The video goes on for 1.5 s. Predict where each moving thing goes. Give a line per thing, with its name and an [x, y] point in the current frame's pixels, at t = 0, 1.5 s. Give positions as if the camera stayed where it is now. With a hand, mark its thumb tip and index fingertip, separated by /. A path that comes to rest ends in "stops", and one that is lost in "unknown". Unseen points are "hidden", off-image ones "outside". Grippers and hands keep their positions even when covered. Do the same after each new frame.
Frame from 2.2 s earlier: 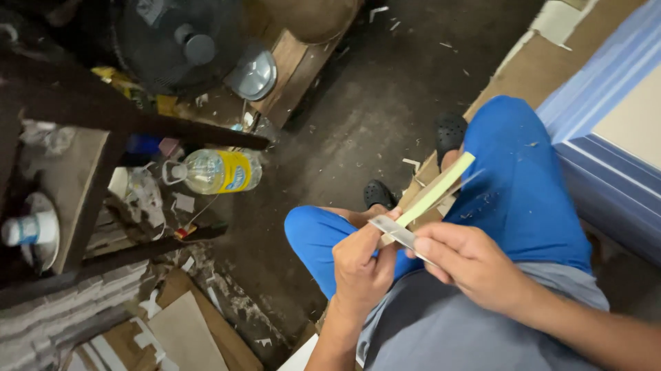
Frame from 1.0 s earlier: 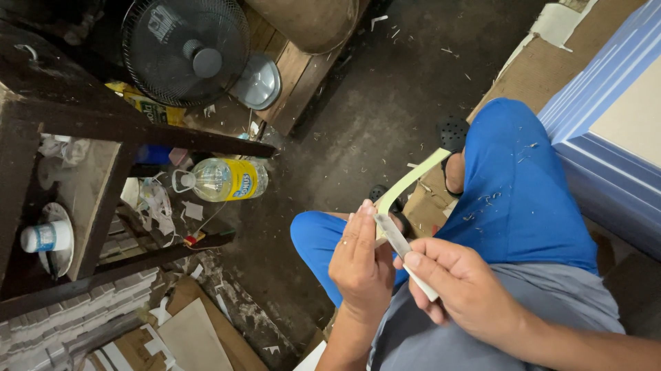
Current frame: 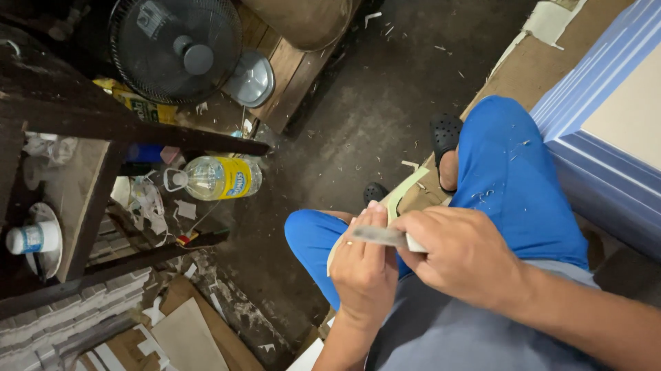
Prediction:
small knife with white handle: [398, 239] [417, 188]
tan notepad with green edge: [393, 202] [388, 154]
left hand: [386, 231]/[380, 207] [322, 169]/[316, 157]
right hand: [398, 245]/[401, 228] [404, 196]/[404, 187]

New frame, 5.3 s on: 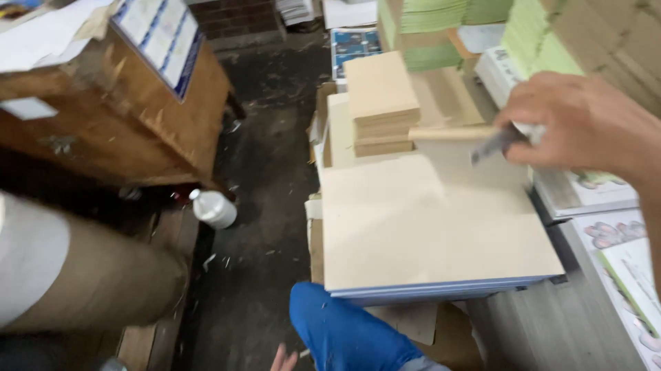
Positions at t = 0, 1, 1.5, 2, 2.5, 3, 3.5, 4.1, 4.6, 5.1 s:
small knife with white handle: [500, 141] outside outside outside outside outside outside outside outside outside
tan notepad with green edge: [473, 155] outside outside outside outside outside outside outside outside outside
right hand: [516, 150]/[508, 129] outside outside outside outside outside outside outside outside outside

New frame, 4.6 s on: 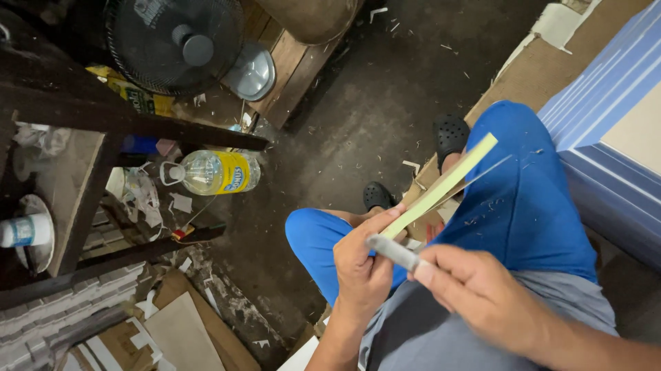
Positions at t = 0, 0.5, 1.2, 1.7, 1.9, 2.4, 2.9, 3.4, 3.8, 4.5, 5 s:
small knife with white handle: [402, 257] [422, 242] [431, 239] [427, 248] [421, 241] [420, 243] [434, 237] [426, 243] [420, 240] [416, 233] [422, 239]
tan notepad with green edge: [439, 191] [441, 188] [454, 189] [460, 191] [462, 193] [462, 191] [468, 187] [471, 188] [473, 191] [471, 193] [462, 187]
left hand: [392, 237]/[397, 211] [403, 232]/[397, 212] [408, 235]/[401, 215] [410, 238]/[410, 214] [407, 243]/[411, 216] [399, 247]/[410, 212] [420, 237]/[418, 216] [414, 246]/[420, 218] [413, 249]/[422, 216] [420, 247]/[424, 216] [421, 248]/[424, 216]
right hand: [425, 270]/[414, 272] [445, 258]/[429, 265] [454, 260]/[438, 265] [447, 270]/[432, 274] [439, 264]/[424, 269] [442, 264]/[424, 268] [457, 260]/[440, 264] [447, 267]/[431, 272] [441, 262]/[426, 268] [434, 255]/[418, 266] [442, 262]/[427, 270]

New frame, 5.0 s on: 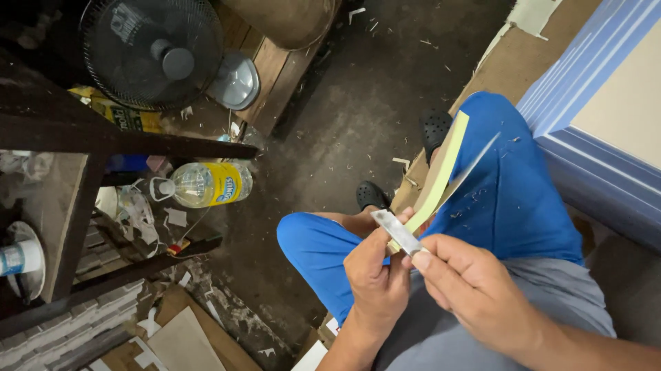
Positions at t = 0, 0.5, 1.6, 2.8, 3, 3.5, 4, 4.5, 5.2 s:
small knife with white handle: [405, 238] [401, 237] [414, 244] [424, 235] [421, 237] [426, 240] [427, 242] [419, 270] [416, 247]
tan notepad with green edge: [437, 183] [449, 183] [456, 196] [469, 196] [464, 195] [466, 197] [468, 196] [457, 193] [418, 210]
left hand: [404, 247]/[403, 216] [411, 247]/[408, 218] [404, 250]/[413, 221] [413, 250]/[421, 226] [410, 251]/[417, 227] [416, 249]/[420, 226] [408, 255]/[424, 222] [418, 244]/[416, 221] [406, 254]/[406, 229]
right hand: [425, 260]/[412, 268] [424, 260]/[414, 276] [438, 264]/[426, 270] [446, 255]/[431, 260] [443, 259]/[430, 265] [447, 262]/[436, 270] [449, 264]/[439, 272] [448, 288]/[439, 294] [410, 268]/[418, 244]

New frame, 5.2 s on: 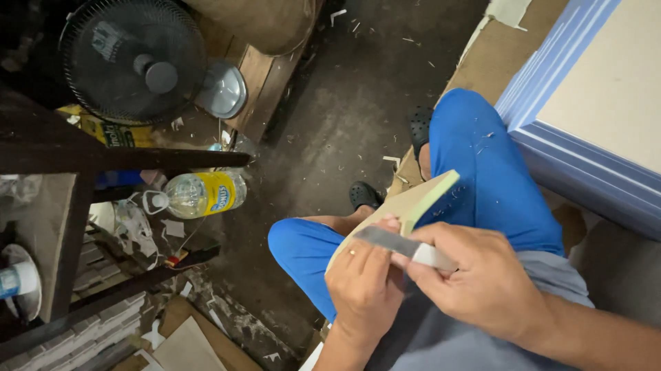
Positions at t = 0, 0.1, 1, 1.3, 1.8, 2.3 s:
small knife with white handle: [407, 247] [408, 251] [484, 223] [478, 210] [410, 219] [404, 194]
tan notepad with green edge: [407, 210] [397, 213] [397, 203] [389, 212] [385, 144] [371, 150]
left hand: [398, 254]/[396, 231] [390, 252]/[391, 222] [370, 234]/[348, 211] [354, 219]/[335, 200] [317, 178]/[315, 169] [313, 181]/[317, 173]
right hand: [402, 268]/[409, 244] [410, 262]/[416, 248] [467, 231]/[469, 246] [461, 214]/[444, 222] [392, 226]/[379, 202] [373, 208]/[368, 201]

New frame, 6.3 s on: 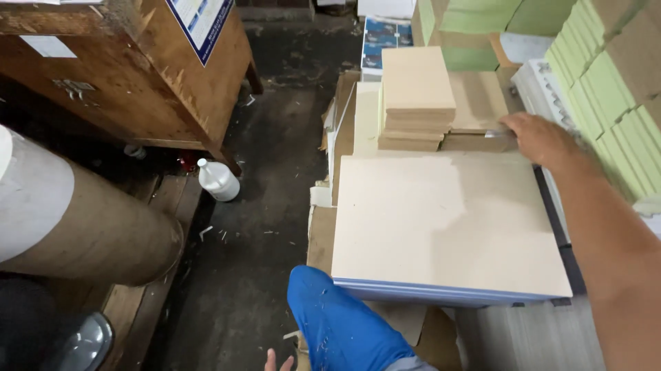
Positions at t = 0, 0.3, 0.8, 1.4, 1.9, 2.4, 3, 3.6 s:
small knife with white handle: [500, 134] [530, 106] [498, 137] [440, 202] [328, 328] outside outside outside
tan notepad with green edge: [476, 100] [476, 100] [476, 100] [472, 208] outside outside outside outside
right hand: [526, 130]/[505, 118] [540, 115]/[526, 105] [515, 139]/[505, 126] [542, 161]/[527, 162] [283, 330]/[270, 299] outside outside outside

